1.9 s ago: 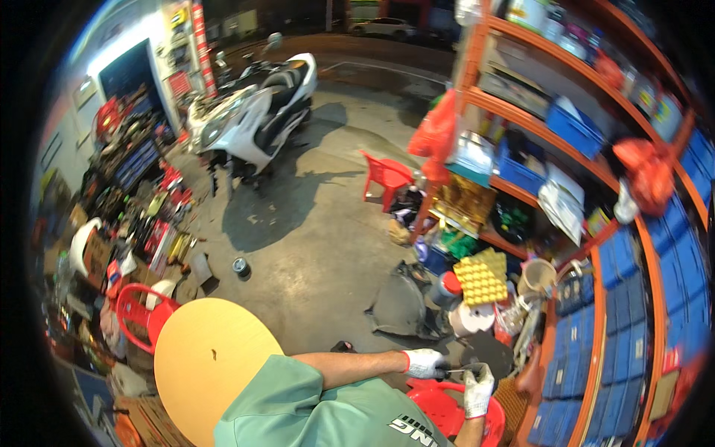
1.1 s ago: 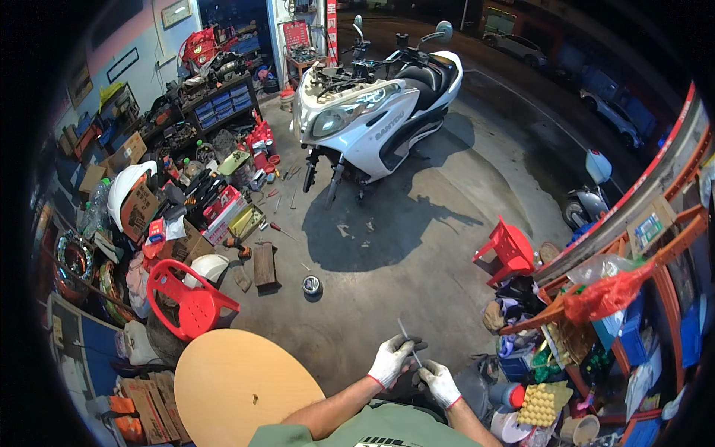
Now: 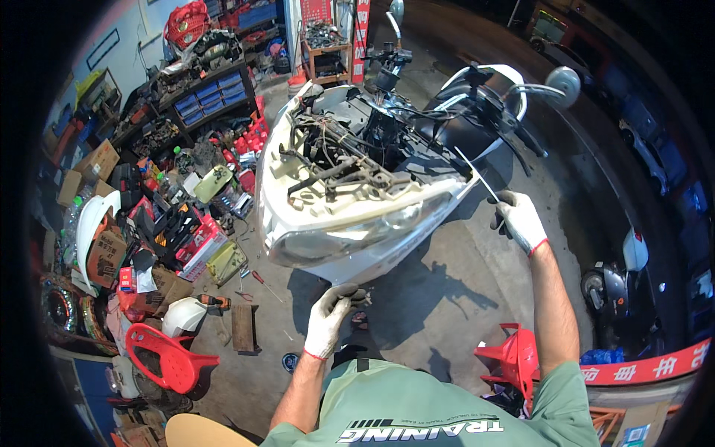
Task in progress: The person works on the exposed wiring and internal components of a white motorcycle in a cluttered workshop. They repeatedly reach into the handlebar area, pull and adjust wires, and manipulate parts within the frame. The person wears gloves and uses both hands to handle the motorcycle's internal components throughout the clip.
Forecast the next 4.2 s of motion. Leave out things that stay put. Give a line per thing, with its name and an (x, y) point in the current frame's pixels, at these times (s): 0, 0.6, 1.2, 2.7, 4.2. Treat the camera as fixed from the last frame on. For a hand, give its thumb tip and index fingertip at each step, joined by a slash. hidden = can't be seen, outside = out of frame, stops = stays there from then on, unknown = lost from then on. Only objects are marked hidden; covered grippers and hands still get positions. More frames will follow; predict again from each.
thin white cable tie: (477, 175) (419, 147) (407, 148) hidden hidden
left hand: (349, 298)/(355, 288) (363, 222)/(369, 210) (322, 126)/(316, 122) (379, 112)/(383, 116) (366, 119)/(365, 122)
right hand: (502, 206)/(490, 201) (431, 153)/(430, 157) (415, 153)/(409, 159) (422, 147)/(417, 144) (396, 142)/(388, 142)

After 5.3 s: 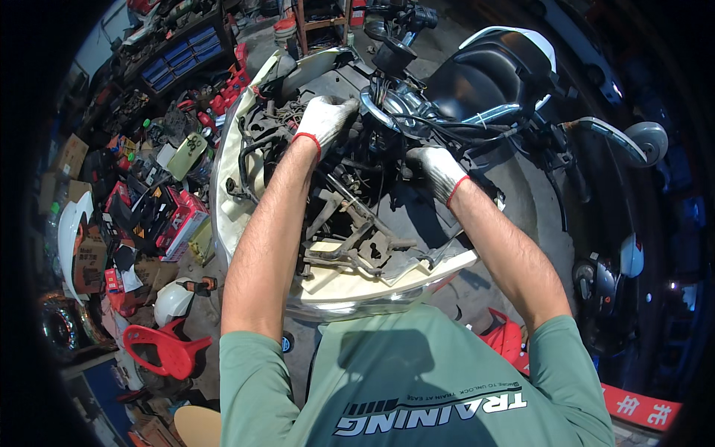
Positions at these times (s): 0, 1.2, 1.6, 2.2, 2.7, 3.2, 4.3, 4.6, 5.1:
left hand: (356, 104)/(352, 111) (366, 129)/(363, 133) (374, 135)/(363, 130) (368, 133)/(361, 119) (366, 133)/(361, 129) (374, 133)/(366, 124) (362, 132)/(367, 125) (364, 133)/(367, 124) (367, 136)/(374, 127)
right hand: (406, 152)/(398, 159) (403, 150)/(395, 153) (401, 150)/(395, 157) (415, 155)/(411, 154) (414, 150)/(412, 144) (408, 142)/(400, 142) (398, 147)/(395, 142) stops

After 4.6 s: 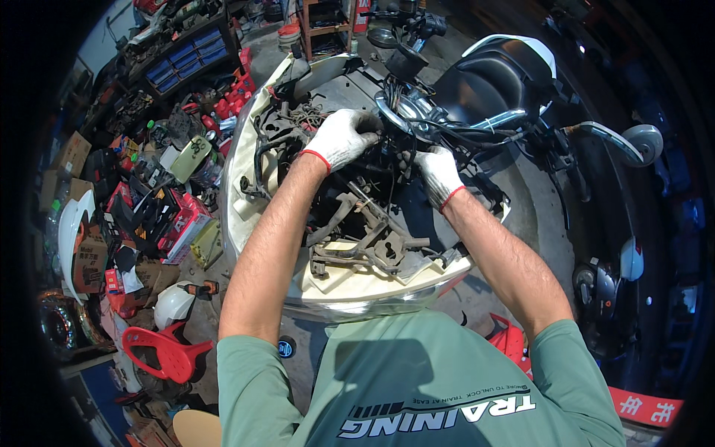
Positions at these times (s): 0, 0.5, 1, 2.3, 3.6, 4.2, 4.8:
left hand: (374, 136)/(377, 127) (378, 140)/(383, 130) (376, 144)/(389, 132) (381, 110)/(382, 117) (374, 123)/(378, 128) (380, 111)/(373, 116) (375, 122)/(369, 120)
right hand: (407, 153)/(402, 150) (410, 152)/(405, 150) (405, 154)/(400, 148) (443, 177)/(438, 170) (414, 140)/(407, 146) (425, 159)/(422, 153) (413, 156)/(408, 159)

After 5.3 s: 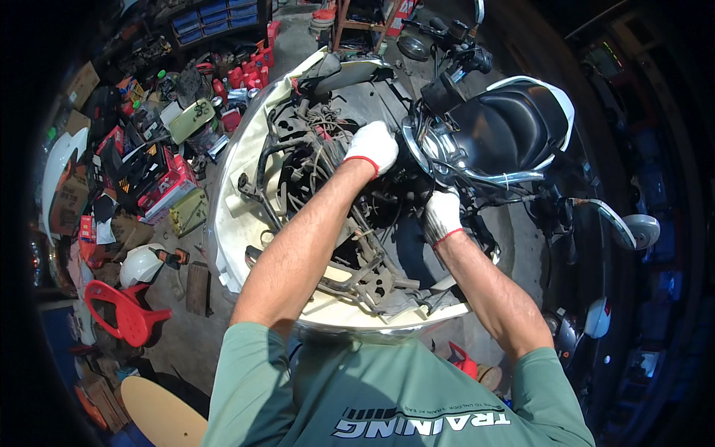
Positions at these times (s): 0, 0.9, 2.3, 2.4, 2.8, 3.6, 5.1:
left hand: (392, 135)/(385, 138) (394, 148)/(392, 145) (403, 165)/(391, 161) (401, 166)/(389, 162) (399, 164)/(391, 167) (388, 165)/(388, 162) (389, 169)/(382, 156)
right hand: (416, 194)/(413, 194) (421, 186)/(419, 180) (440, 182)/(434, 177) (439, 182)/(433, 177) (432, 185)/(425, 184) (410, 183)/(409, 183) (405, 185)/(403, 181)

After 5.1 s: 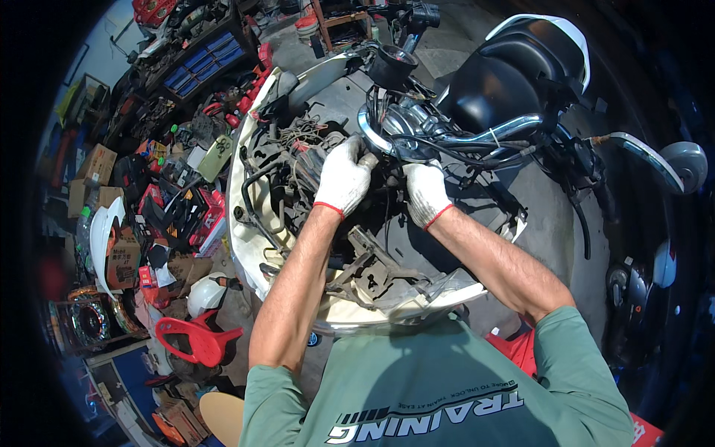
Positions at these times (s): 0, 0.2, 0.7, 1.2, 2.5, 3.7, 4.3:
left hand: (373, 157)/(366, 146) (369, 155)/(362, 150) (371, 153)/(374, 154) (370, 150)/(373, 150) (357, 151)/(352, 148) (364, 155)/(361, 150) (365, 158)/(365, 154)
right hand: (401, 167)/(397, 164) (396, 169)/(391, 164) (398, 166)/(399, 161) (398, 171)/(394, 160) (387, 181)/(385, 164) (387, 176)/(386, 163) (392, 176)/(394, 168)

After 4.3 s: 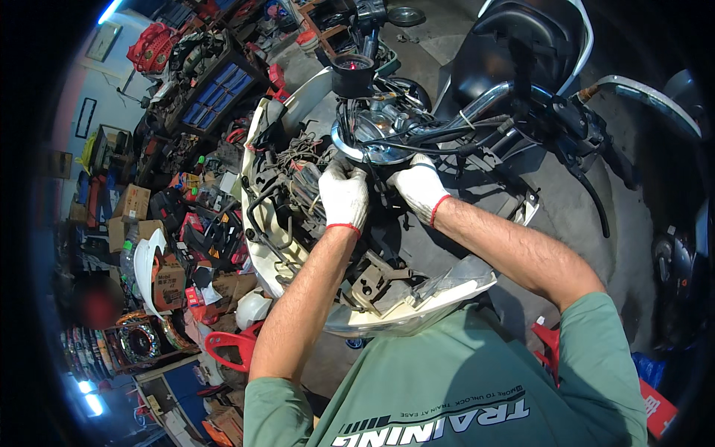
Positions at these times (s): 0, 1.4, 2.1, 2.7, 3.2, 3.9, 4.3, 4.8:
left hand: (358, 167)/(359, 162) (375, 168)/(346, 147) (388, 159)/(371, 150) (385, 160)/(372, 153) (383, 168)/(369, 148) (370, 154)/(363, 146) (356, 130)/(362, 127) (386, 120)/(396, 122)
right hand: (390, 179)/(392, 170) (415, 156)/(408, 163) (405, 161)/(396, 166) (401, 164)/(398, 172) (392, 169)/(396, 172) (404, 165)/(409, 172) (420, 153)/(413, 145) (429, 135)/(414, 134)

